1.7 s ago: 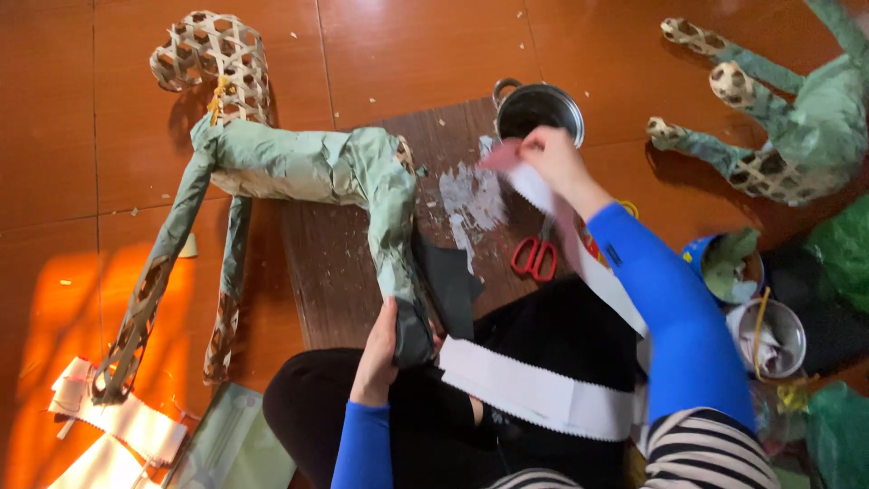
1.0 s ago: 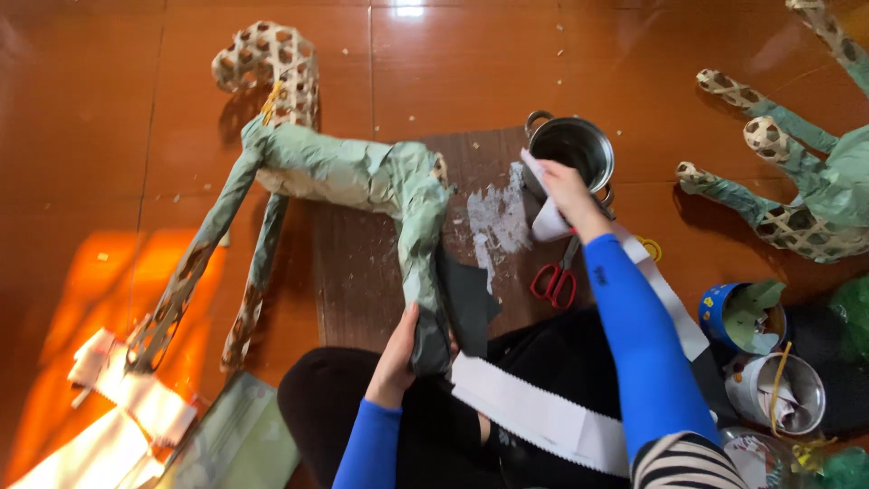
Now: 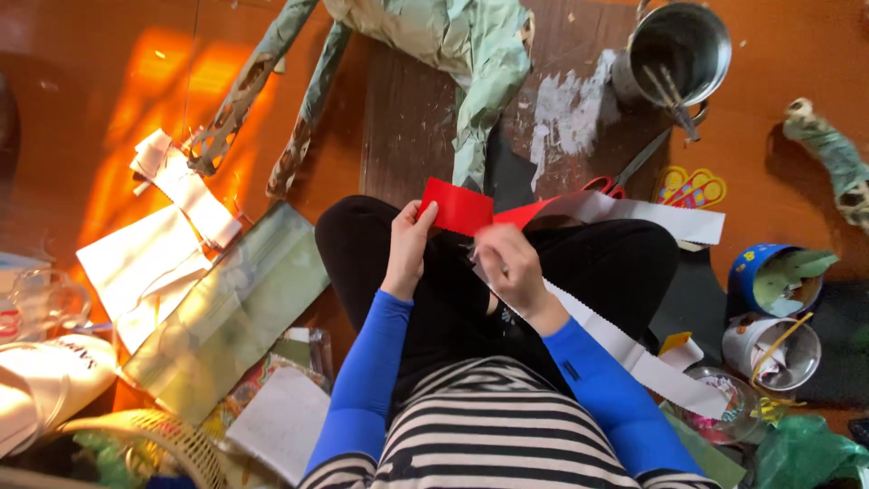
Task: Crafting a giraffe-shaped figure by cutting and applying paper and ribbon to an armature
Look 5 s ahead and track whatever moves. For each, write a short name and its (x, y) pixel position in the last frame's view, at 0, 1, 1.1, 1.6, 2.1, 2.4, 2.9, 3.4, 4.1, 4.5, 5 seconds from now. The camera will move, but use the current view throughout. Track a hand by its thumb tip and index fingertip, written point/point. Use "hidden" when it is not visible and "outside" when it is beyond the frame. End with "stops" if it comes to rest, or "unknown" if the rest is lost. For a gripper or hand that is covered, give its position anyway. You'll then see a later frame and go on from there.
green paper-covered giraffe armature: (414, 20) (414, 20) (420, 27) (408, 18) (400, 20) (401, 21) (399, 16) outside outside outside (384, 0)
red paper strip with white back: (557, 206) (563, 186) (562, 185) (562, 216) (559, 192) (558, 186) (558, 197) (564, 190) (466, 179) (458, 189) (519, 91)
left hand: (434, 201)/(436, 207) (439, 207)/(447, 190) (465, 205)/(452, 190) (475, 214)/(455, 202) (476, 213)/(453, 196) (477, 220)/(452, 198) (478, 218)/(453, 198) (477, 207)/(457, 193) (462, 188)/(443, 158) (442, 180)/(396, 145) (543, 171)/(580, 132)
right hand: (473, 245)/(471, 236) (477, 216)/(486, 214) (474, 217)/(484, 212) (486, 223)/(471, 223) (467, 225)/(469, 219) (466, 219)/(468, 209) (497, 210)/(500, 225) (478, 210)/(489, 182) (471, 155)/(454, 164) (480, 159)/(460, 161) (464, 193)/(472, 168)

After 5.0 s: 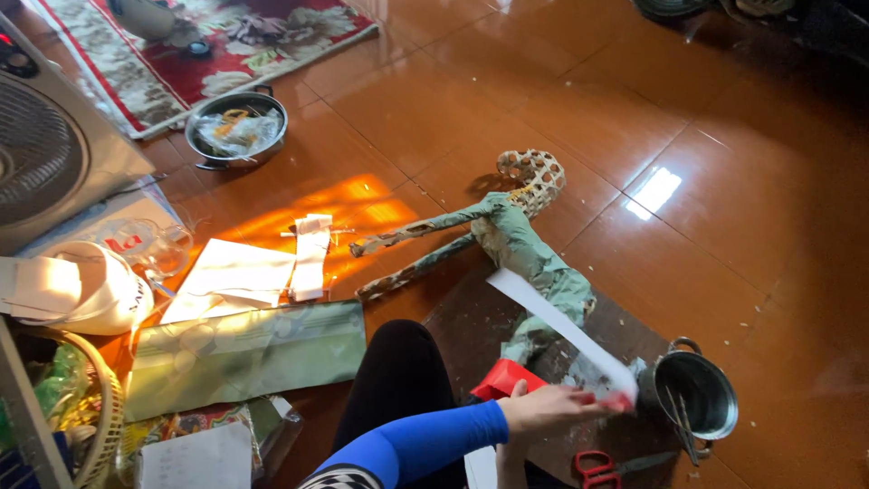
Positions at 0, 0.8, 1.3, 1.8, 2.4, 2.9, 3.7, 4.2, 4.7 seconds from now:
green paper-covered giraffe armature: (527, 250) (532, 251) (537, 252) (533, 251) (548, 248) (553, 255) (528, 264) (523, 263) (521, 257)
red paper strip with white back: (584, 346) (525, 383) (589, 421) (557, 409) (548, 390) (518, 339) (543, 376) (493, 363) (493, 342)
left hand: (574, 411)/(616, 399) (519, 399)/(523, 382) (519, 397)/(518, 385) (508, 396)/(505, 372) (504, 376)/(490, 331) (544, 310)/(546, 280) (516, 379)/(507, 341) (507, 369)/(493, 332) (496, 297)/(492, 265)
right hand: (509, 385)/(520, 375) (549, 398)/(542, 393) (591, 446)/(574, 445) (496, 358)/(501, 367) (507, 346)/(512, 359) (494, 355)/(527, 347) (520, 369)/(510, 386) (524, 330)/(497, 336) (521, 335)/(507, 333)

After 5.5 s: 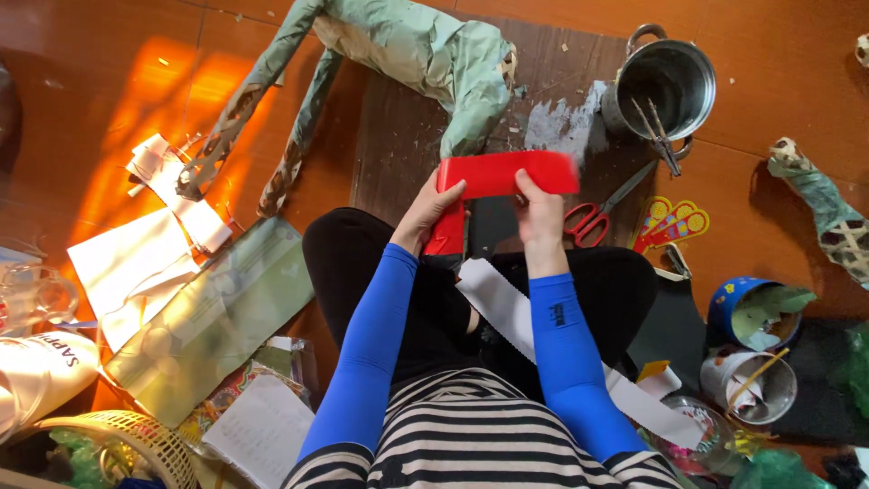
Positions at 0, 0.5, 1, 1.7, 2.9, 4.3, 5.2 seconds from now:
red paper strip with white back: (468, 179) (464, 183) (457, 194) (445, 243) (466, 219) (471, 212) (477, 198)
wooden glue stick: (659, 137) (659, 137) (659, 137) (654, 138) (610, 150) (489, 181) (574, 210)
left hand: (468, 182)/(457, 163) (473, 187)/(434, 155) (477, 185)/(442, 150) (460, 177)/(432, 135) (433, 157)/(443, 132) (392, 145)/(440, 123) (414, 145)/(428, 115)
right hand: (516, 172)/(530, 168) (528, 183)/(533, 177) (493, 118)/(451, 133) (633, 150)/(635, 152) (612, 182)/(610, 164) (540, 195)/(531, 163) (479, 148)/(492, 158)

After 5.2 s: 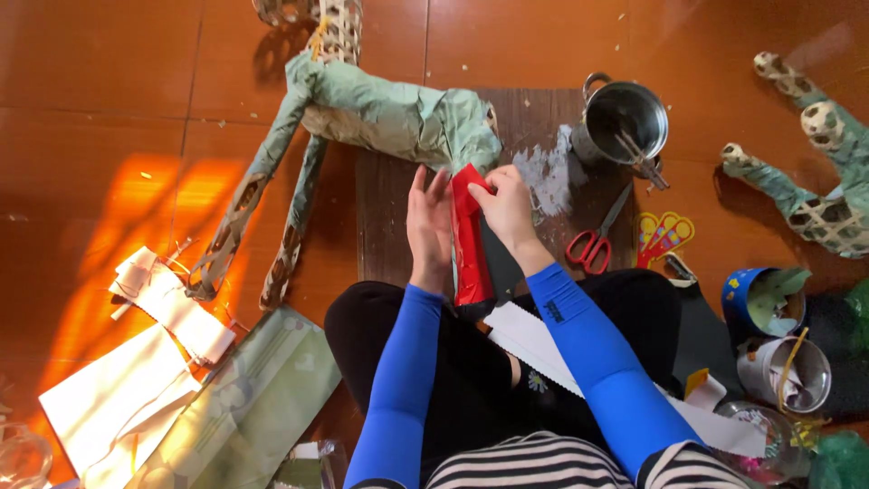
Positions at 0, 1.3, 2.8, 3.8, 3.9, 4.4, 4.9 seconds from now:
green paper-covered giraffe armature: (387, 115) (398, 105) (368, 99) (421, 120) (415, 109) (407, 79) (408, 90)
red paper strip with white back: (470, 238) (502, 197) (446, 197) (560, 140) (555, 133) (546, 127) (542, 126)
black paper piece: (500, 265) (500, 265) (500, 265) (460, 253) (458, 250) (459, 254) (473, 254)
left hand: (417, 192)/(421, 168) (492, 197)/(459, 182) (196, 234)/(181, 228) (370, 262)/(373, 255) (380, 262)/(382, 254) (386, 265)/(390, 266) (382, 260)/(391, 259)
right hand: (469, 188)/(481, 195) (518, 141)/(505, 150) (480, 232)/(452, 241) (463, 281)/(482, 264) (465, 276)/(479, 271) (467, 271)/(479, 264) (472, 261)/(479, 254)

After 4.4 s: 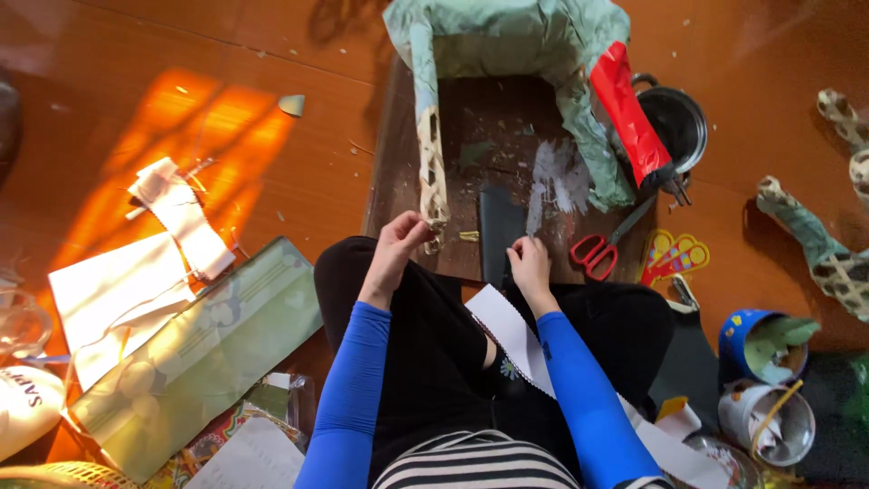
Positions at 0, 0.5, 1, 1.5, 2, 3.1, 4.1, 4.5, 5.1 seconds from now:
green paper-covered giraffe armature: (496, 30) (494, 43) (505, 69) (510, 87) (511, 77) (521, 91) (565, 83) (568, 93) (546, 101)
red paper strip with white back: (630, 115) (627, 113) (628, 125) (631, 137) (635, 137) (646, 149) (692, 174) (693, 174) (689, 184)
black paper piece: (500, 231) (515, 228) (518, 233) (469, 276) (489, 279) (483, 261) (477, 254) (483, 262) (492, 283)
left hand: (427, 224)/(430, 225) (425, 217)/(434, 220) (433, 225)/(438, 226) (480, 277)/(484, 284) (481, 272)/(477, 269) (460, 266)/(462, 262) (494, 269)/(469, 246) (486, 248)/(456, 230) (494, 244)/(462, 222)
right hand: (504, 250)/(517, 246) (511, 241)/(520, 235) (516, 243)/(532, 227) (473, 309)/(468, 286) (514, 276)/(513, 271) (510, 280)/(518, 256) (502, 253)/(509, 262) (494, 261)/(502, 254) (514, 254)/(504, 258)

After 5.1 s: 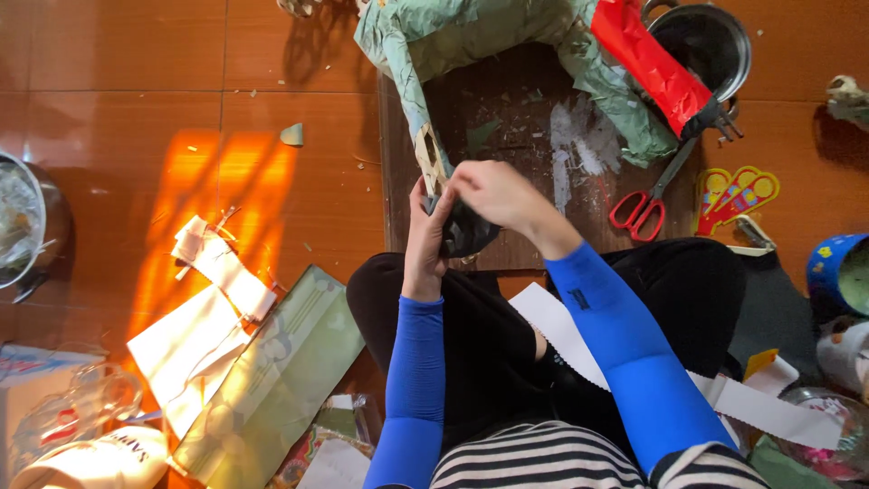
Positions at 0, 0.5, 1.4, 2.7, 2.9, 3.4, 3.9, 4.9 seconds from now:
green paper-covered giraffe armature: (475, 20) (466, 11) (478, 7) (489, 10) (488, 5) outside outside outside
red paper strip with white back: (652, 65) (647, 49) (658, 57) (661, 66) (660, 62) (644, 52) (652, 47) (675, 57)
red paper strip with white back: (570, 342) (570, 342) (570, 342) (670, 420) (684, 424) (750, 340) (806, 180) (611, 213)
black paper piece: (462, 228) (472, 207) (463, 221) (432, 221) (428, 221) (421, 215) (417, 218) (461, 212)
left hand: (448, 186)/(422, 174) (464, 189)/(428, 169) (464, 183)/(445, 164) (443, 196)/(433, 185) (430, 189)/(429, 185) (416, 177)/(430, 157) (415, 186)/(428, 161) (405, 172)/(452, 170)
right hand: (464, 190)/(457, 197) (477, 229)/(485, 212) (469, 196)/(454, 195) (549, 355)/(571, 331) (559, 336)/(570, 308) (725, 186)/(722, 176) (669, 24)/(687, 38) (522, 197)/(493, 164)

